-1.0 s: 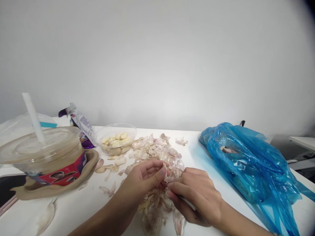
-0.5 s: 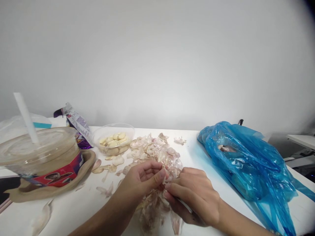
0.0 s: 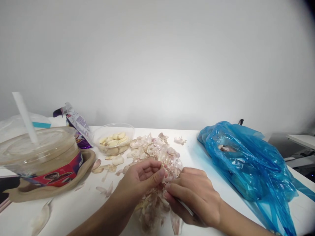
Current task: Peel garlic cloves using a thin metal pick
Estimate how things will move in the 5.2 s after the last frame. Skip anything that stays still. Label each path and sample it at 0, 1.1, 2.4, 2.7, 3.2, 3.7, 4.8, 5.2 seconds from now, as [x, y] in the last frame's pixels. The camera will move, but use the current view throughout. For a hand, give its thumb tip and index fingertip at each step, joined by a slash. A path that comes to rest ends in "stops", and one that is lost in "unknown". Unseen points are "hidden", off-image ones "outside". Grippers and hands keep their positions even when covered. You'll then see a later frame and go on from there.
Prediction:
thin metal pick: [182, 203] [180, 203] [179, 206] [176, 204] [174, 204] [175, 204] [168, 206] [168, 205]
right hand: [168, 195]/[164, 193] [167, 197]/[165, 195] [168, 196]/[163, 196] [165, 196]/[161, 195] [164, 197]/[162, 197] [165, 197]/[163, 196] [162, 201]/[166, 203] [162, 201]/[165, 203]

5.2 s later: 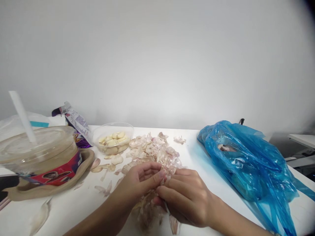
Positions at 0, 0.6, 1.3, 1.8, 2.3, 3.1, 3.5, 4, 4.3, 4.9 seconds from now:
thin metal pick: [165, 205] [160, 203] [159, 204] [164, 203] [171, 205] [172, 204] [169, 203] [167, 205] [167, 205] [160, 205]
left hand: [170, 174]/[169, 171] [170, 173]/[168, 172] [169, 173]/[168, 172] [168, 171]/[167, 173] [167, 168]/[165, 172] [163, 165]/[162, 171] [164, 166]/[161, 173] [165, 168]/[162, 175] [164, 167]/[162, 175] [167, 172]/[168, 170]
right hand: [159, 201]/[163, 203] [159, 196]/[160, 202] [159, 196]/[162, 203] [158, 197]/[160, 200] [159, 202]/[157, 195] [160, 198]/[157, 190] [160, 196]/[157, 191] [161, 194]/[161, 198] [160, 195]/[160, 198] [160, 195]/[165, 203]

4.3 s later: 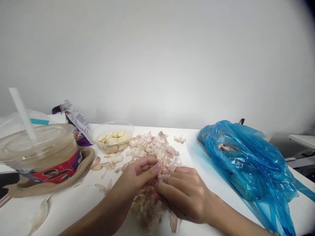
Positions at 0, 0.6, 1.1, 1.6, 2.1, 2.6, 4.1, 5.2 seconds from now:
thin metal pick: [167, 203] [160, 203] [170, 203] [181, 200] [183, 199] [190, 203] [190, 186] [202, 187]
left hand: [164, 166]/[162, 174] [167, 171]/[169, 169] [166, 167]/[167, 168] [162, 166]/[165, 162] [162, 165]/[163, 159] [164, 168]/[162, 162] [164, 171]/[160, 163] [167, 172]/[166, 162]
right hand: [161, 193]/[160, 196] [160, 193]/[165, 201] [162, 199]/[159, 194] [172, 192]/[165, 186] [171, 190]/[165, 187] [177, 194]/[169, 192] [179, 179]/[175, 178] [195, 187]/[185, 179]

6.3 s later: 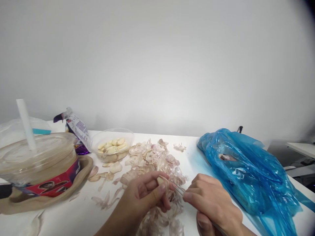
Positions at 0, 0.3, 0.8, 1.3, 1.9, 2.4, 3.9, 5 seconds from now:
pale garlic clove: [161, 182] [157, 179] [153, 172] [159, 178] [157, 182] [157, 177] [150, 174] [157, 176]
thin metal pick: [193, 203] [191, 192] [191, 192] [200, 211] [189, 198] [187, 194] [181, 180] [185, 176]
left hand: [170, 184]/[170, 181] [161, 177]/[164, 182] [160, 174]/[156, 170] [165, 183]/[164, 178] [158, 172]/[167, 173] [158, 172]/[163, 163] [151, 166]/[165, 164] [158, 175]/[160, 173]
right hand: [201, 223]/[182, 205] [206, 214]/[192, 198] [207, 215]/[191, 199] [193, 209]/[184, 200] [183, 199]/[175, 194] [181, 197]/[173, 192] [182, 184]/[173, 172] [183, 180]/[177, 175]

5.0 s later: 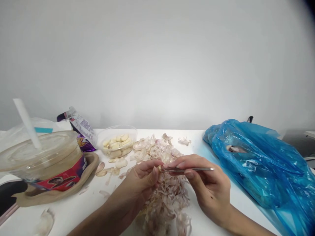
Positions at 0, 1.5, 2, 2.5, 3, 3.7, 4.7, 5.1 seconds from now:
thin metal pick: [188, 169] [188, 170] [183, 174] [185, 175] [184, 175] [183, 178] [183, 182] [183, 188]
right hand: [186, 173]/[179, 168] [182, 174]/[178, 175] [177, 178]/[173, 176] [178, 179]/[173, 176] [176, 180]/[172, 177] [176, 181]/[169, 179] [174, 184]/[168, 182] [172, 189]/[167, 190]

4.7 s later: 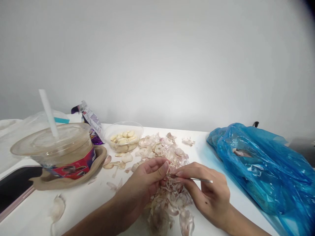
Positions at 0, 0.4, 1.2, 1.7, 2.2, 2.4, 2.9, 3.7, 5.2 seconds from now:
thin metal pick: [191, 178] [192, 184] [191, 187] [190, 194] [191, 195] [191, 195] [192, 197] [191, 198] [191, 199]
right hand: [182, 180]/[177, 178] [180, 185]/[177, 185] [179, 187]/[173, 187] [177, 193]/[170, 189] stops

